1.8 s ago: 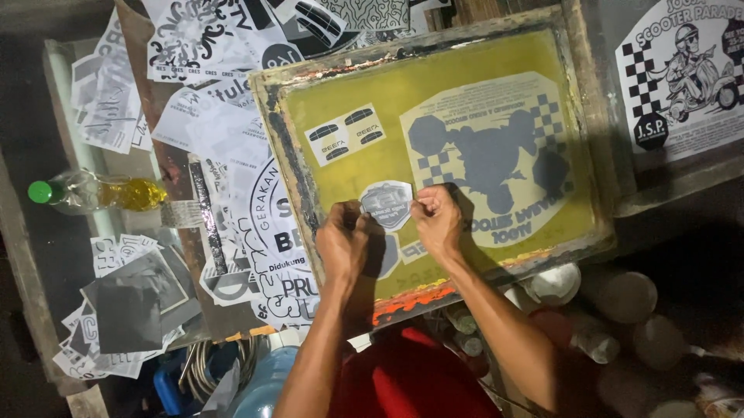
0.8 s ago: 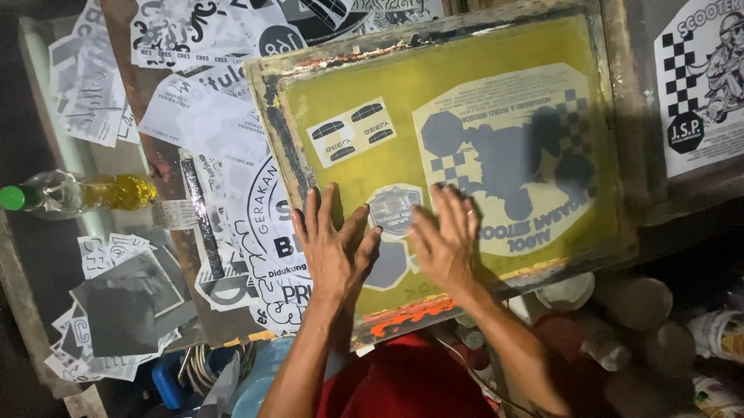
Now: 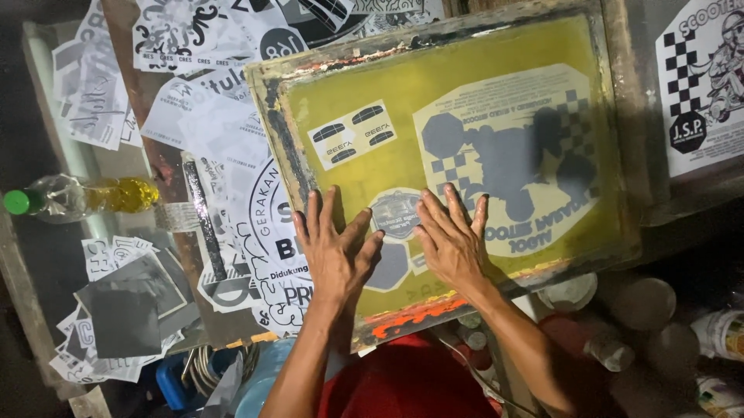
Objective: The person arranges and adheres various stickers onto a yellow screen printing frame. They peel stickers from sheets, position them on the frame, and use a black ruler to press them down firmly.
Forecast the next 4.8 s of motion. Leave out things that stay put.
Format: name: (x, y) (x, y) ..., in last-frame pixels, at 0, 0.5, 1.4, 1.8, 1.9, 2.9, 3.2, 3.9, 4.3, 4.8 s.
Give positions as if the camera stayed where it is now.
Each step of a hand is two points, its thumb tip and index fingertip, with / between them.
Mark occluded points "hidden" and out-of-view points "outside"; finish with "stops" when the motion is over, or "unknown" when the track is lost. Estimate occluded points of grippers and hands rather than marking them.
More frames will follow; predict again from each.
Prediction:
left hand: (381, 234)/(368, 214) (377, 230)/(370, 215) (383, 231)/(376, 214) (380, 231)/(377, 215) (382, 231)/(378, 215) (377, 228)/(376, 214) (384, 228)/(379, 215) (340, 254)/(343, 237) (359, 273)/(360, 254) (365, 282)/(358, 252)
right hand: (416, 228)/(417, 203) (417, 250)/(420, 218) (421, 251)/(424, 221) (422, 254)/(426, 223) (422, 253)/(426, 222) (431, 258)/(436, 227) (428, 255)/(431, 226) (429, 288)/(435, 255) (396, 304)/(395, 269) (393, 305)/(397, 267)

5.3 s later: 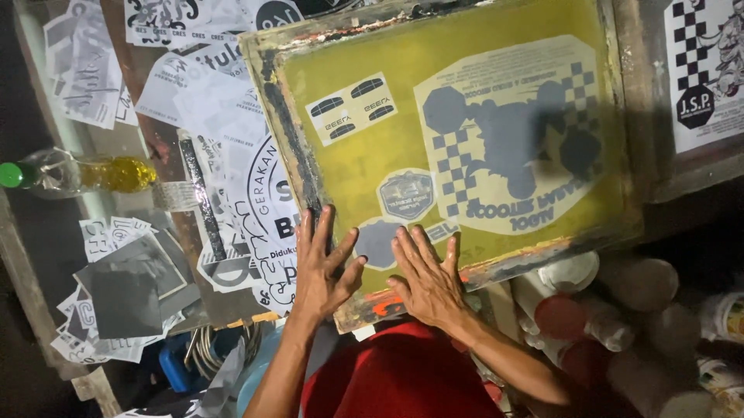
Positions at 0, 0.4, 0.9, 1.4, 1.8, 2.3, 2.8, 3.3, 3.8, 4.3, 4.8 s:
black ruler: (202, 199) (202, 199) (202, 199) (202, 199) (202, 199) (202, 199) (182, 175) (387, 224) (455, 184) (440, 185) (411, 195)
left hand: (364, 259)/(360, 231) (376, 214)/(372, 193) (385, 205)/(381, 189) (384, 204)/(381, 188) (378, 198)/(373, 175) (232, 155)/(210, 151) (208, 191)/(174, 184) (389, 251)/(381, 229) (383, 214)/(382, 202) stops
right hand: (388, 279)/(393, 241) (410, 252)/(419, 213) (414, 248)/(420, 211) (413, 249)/(419, 212) (420, 247)/(427, 212) (481, 259)/(497, 230) (480, 270)/(484, 247) (401, 273)/(406, 243) (470, 221)/(471, 207) (438, 232)/(439, 216) (417, 239)/(417, 224)

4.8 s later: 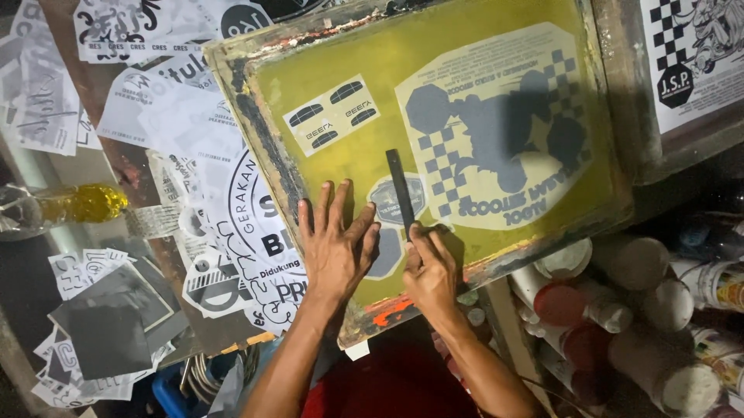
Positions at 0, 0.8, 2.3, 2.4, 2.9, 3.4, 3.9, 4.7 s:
black ruler: (403, 201) (382, 213) (406, 225) (484, 207) (505, 215) stops
left hand: (377, 225)/(374, 211) (371, 224)/(373, 208) (398, 280)/(391, 257) (421, 280)/(413, 254) (432, 282)/(421, 248) (430, 283)/(417, 247) (373, 288)/(339, 255) (286, 289)/(251, 281)
right hand: (413, 247)/(412, 231) (392, 261)/(390, 247) (415, 286)/(411, 269) (475, 251)/(480, 237) (444, 267)/(441, 243) (447, 269)/(448, 241) (415, 210)/(407, 201) (347, 127)/(337, 138)

